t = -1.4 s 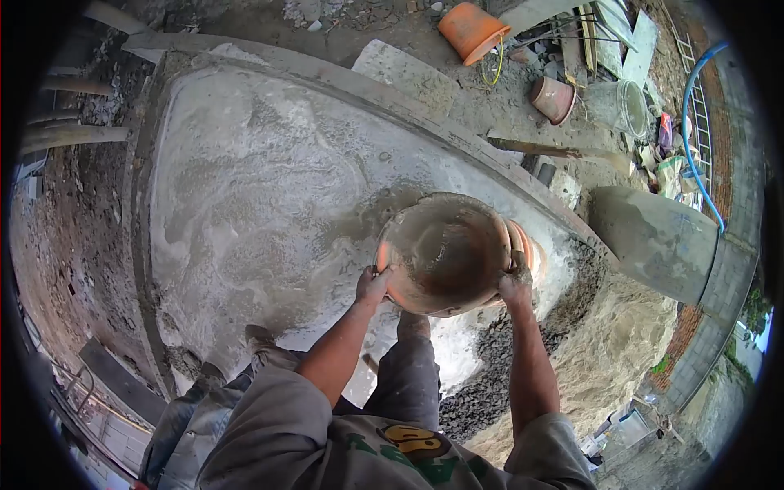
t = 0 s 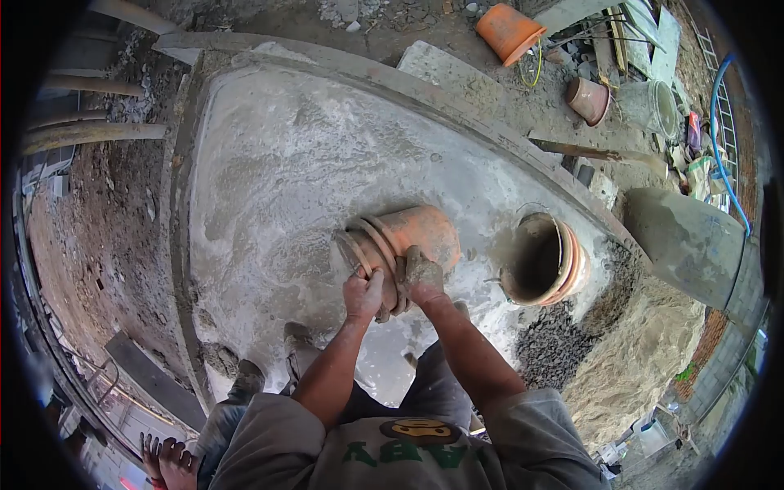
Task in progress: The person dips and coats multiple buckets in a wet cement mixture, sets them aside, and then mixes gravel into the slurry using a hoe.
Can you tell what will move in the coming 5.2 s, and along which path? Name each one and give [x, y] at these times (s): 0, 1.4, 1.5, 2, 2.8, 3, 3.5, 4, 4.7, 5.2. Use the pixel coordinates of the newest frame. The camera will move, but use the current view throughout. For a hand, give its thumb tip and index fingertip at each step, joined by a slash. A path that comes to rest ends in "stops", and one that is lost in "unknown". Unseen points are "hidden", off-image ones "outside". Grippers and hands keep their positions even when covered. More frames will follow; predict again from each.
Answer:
cement-stained orange bucket: [371, 263] [301, 199] [306, 201] [299, 207] stops
cement-stained orange bucket: [390, 255] [397, 217] [388, 192] stops
cement-stained orange bucket: [416, 245] [561, 268] [572, 262] [633, 253] stops
beige cement-coated bucket: [535, 258] [535, 258] [535, 258] [535, 253] [527, 257] [522, 252] [519, 263] [527, 242] [540, 239] [586, 230]
bright orange bucket: [561, 261] [561, 261] [561, 261] [562, 259] [552, 269] [546, 266] [550, 280] [560, 263] hidden hidden
orange bucket: [572, 263] [572, 263] [572, 263] [572, 262] [558, 276] [551, 273] [559, 292] [577, 279] hidden hidden
whitish cement-coated bucket: [582, 266] [582, 266] [582, 266] [582, 274] [567, 293] [563, 290] [552, 302] [589, 286] stops
left hand: [374, 270]/[374, 270] [385, 235]/[370, 230] [397, 222]/[381, 214] [559, 281]/[547, 281] [549, 289]/[541, 283] [549, 292]/[539, 286] [556, 301]/[547, 295] [563, 289]/[553, 282] unknown
right hand: [404, 259]/[414, 258] [520, 265]/[526, 262] [538, 271]/[546, 265] [572, 275]/[573, 275] [566, 276]/[565, 278] [569, 278]/[566, 286] [588, 290]/[581, 297] [582, 291]/[588, 290] unknown

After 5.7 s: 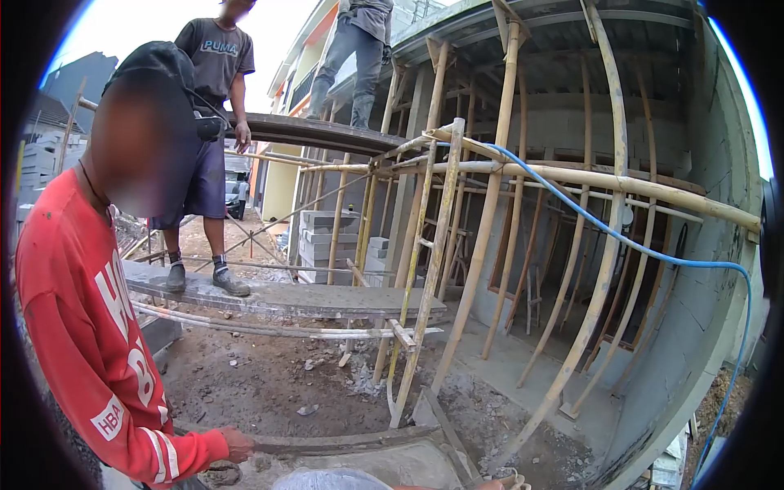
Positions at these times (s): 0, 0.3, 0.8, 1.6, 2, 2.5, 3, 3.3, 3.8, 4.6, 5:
beige cement-coated bucket: outside [503, 489] [519, 442] outside [541, 468] [513, 474] outside outside outside outside outside
left hand: outside [499, 483]/[492, 484] [518, 411]/[512, 412] outside [536, 453]/[529, 450] outside/[533, 481] [482, 489]/[481, 474] [492, 485]/[492, 474] outside outside [399, 479]/[387, 474]
right hand: [571, 489]/outside outside [601, 484]/[603, 489] outside [581, 480]/[577, 484] [543, 475]/[542, 481] outside outside outside outside outside

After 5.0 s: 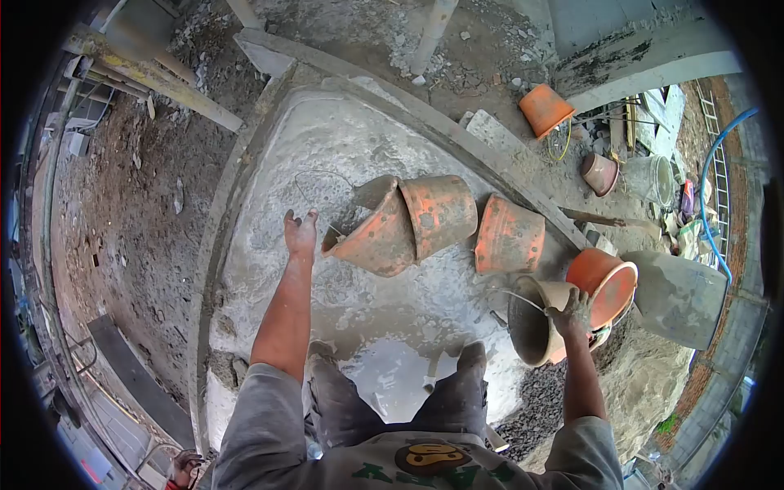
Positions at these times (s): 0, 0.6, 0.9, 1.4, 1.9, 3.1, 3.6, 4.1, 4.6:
cement-stained orange bucket: [371, 229] [349, 268] [317, 285] [307, 188] [308, 228] [240, 335] [237, 353] [180, 437] hidden
cement-stained orange bucket: [437, 214] [437, 214] [437, 214] [437, 214] [437, 214] [409, 198] [418, 213] [397, 244] [433, 221]
beige cement-coated bucket: [541, 321] [513, 290] stops
left hand: [314, 213]/[295, 213] [281, 312]/[303, 318] [270, 284]/[284, 284] [292, 236]/[311, 233] [338, 301]/[348, 311] [239, 366]/[243, 376] [257, 371]/[253, 370] [370, 260]/[377, 260] [384, 248]/[380, 247]
right hand: [551, 304]/[565, 292] [369, 253]/[396, 243] [318, 256]/[342, 245] [319, 163]/[338, 149] [317, 202]/[322, 185] [375, 205]/[383, 189] [406, 230]/[396, 201] [401, 261]/[405, 232] [450, 211]/[435, 183]

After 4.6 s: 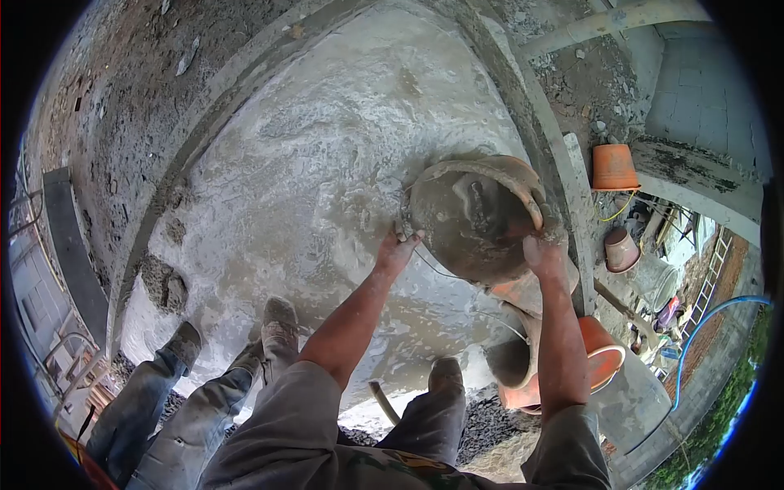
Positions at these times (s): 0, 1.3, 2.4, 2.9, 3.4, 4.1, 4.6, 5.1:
cement-stained orange bucket: [478, 220] [426, 186] [360, 294] [227, 355] [155, 318] hidden hidden hidden
cement-stained orange bucket: [527, 289] [527, 289] [527, 289] [527, 289] [526, 258] [539, 276] [479, 253] [420, 266]
left hand: [420, 229]/[411, 222] [369, 255]/[375, 278] [377, 346]/[373, 367] [153, 416]/[164, 431] [139, 374]/[129, 368] [463, 252]/[461, 256] [405, 233]/[406, 253] [366, 296]/[369, 318]
right hand: [536, 236]/[538, 194] [428, 148]/[453, 143] [422, 273]/[406, 271] [453, 290]/[454, 295] [506, 251]/[528, 241] [534, 276]/[564, 261] [506, 235]/[516, 237] [453, 246]/[452, 250]

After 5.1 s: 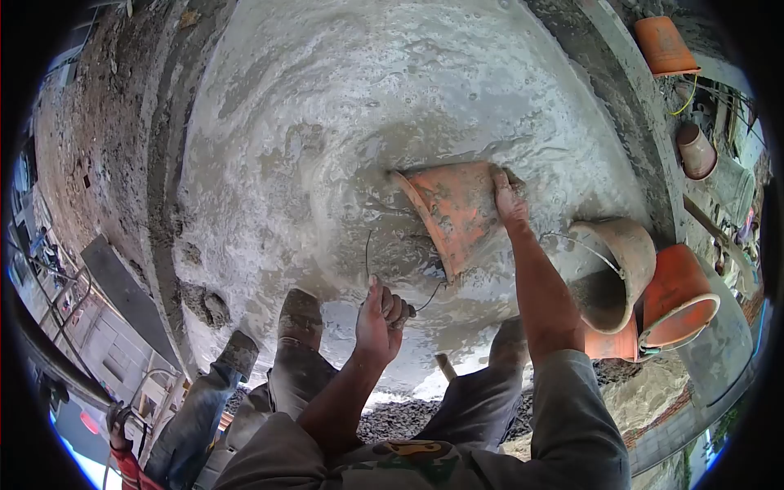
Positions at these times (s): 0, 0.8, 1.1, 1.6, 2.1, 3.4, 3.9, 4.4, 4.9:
cement-stained orange bucket: [451, 214] [341, 285] [202, 361] [191, 366] hidden hidden hidden hidden hidden
beige cement-coated bucket: [610, 272] [610, 272] [610, 272] [633, 263] [605, 258] [447, 268] [393, 260] [302, 280] [323, 268]
left hand: [370, 281]/[380, 309] [251, 415]/[263, 442] [173, 430]/[191, 452] [363, 332]/[335, 309] [548, 240]/[533, 245] [476, 340]/[470, 342] [397, 365]/[387, 353] [235, 430]/[246, 389] [239, 320]/[254, 312]
right hand: [493, 177]/[496, 181] [492, 233]/[466, 240] [549, 267]/[567, 249] [638, 288]/[655, 276] [648, 263]/[651, 267] [510, 241]/[502, 243] [467, 249]/[471, 254] [419, 208]/[387, 222] [345, 307]/[362, 315]

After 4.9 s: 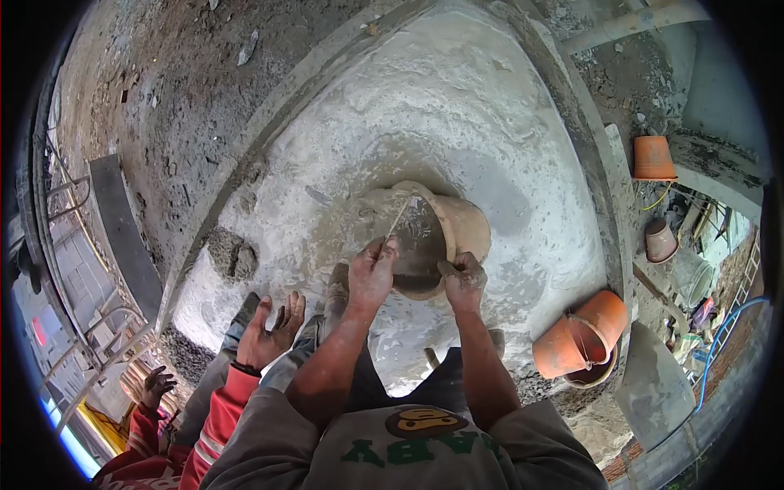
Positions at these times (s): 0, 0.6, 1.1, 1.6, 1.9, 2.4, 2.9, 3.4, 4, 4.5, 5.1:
beige cement-coated bucket: [431, 238] [535, 257] [514, 237] [636, 352] [651, 352] [669, 377] [658, 365] [667, 377] [648, 342] [536, 211] [465, 208]
left hand: [394, 246]/[395, 246] [423, 236]/[434, 242] [438, 261]/[452, 274] [630, 353]/[622, 358] [625, 339]/[617, 344] [669, 359]/[659, 362] [642, 366]/[630, 369] [657, 367]/[641, 373] [625, 343]/[612, 352] [458, 234]/[472, 246] [452, 238]/[457, 249]
right hand: [444, 261]/[454, 267] [512, 285]/[522, 294] [493, 266]/[499, 269] [616, 352]/[620, 360] [641, 355]/[646, 362] [663, 373]/[665, 381] [647, 359]/[650, 364] [661, 366]/[664, 374] [638, 335]/[640, 340] [505, 242]/[513, 245] [481, 210]/[501, 188]

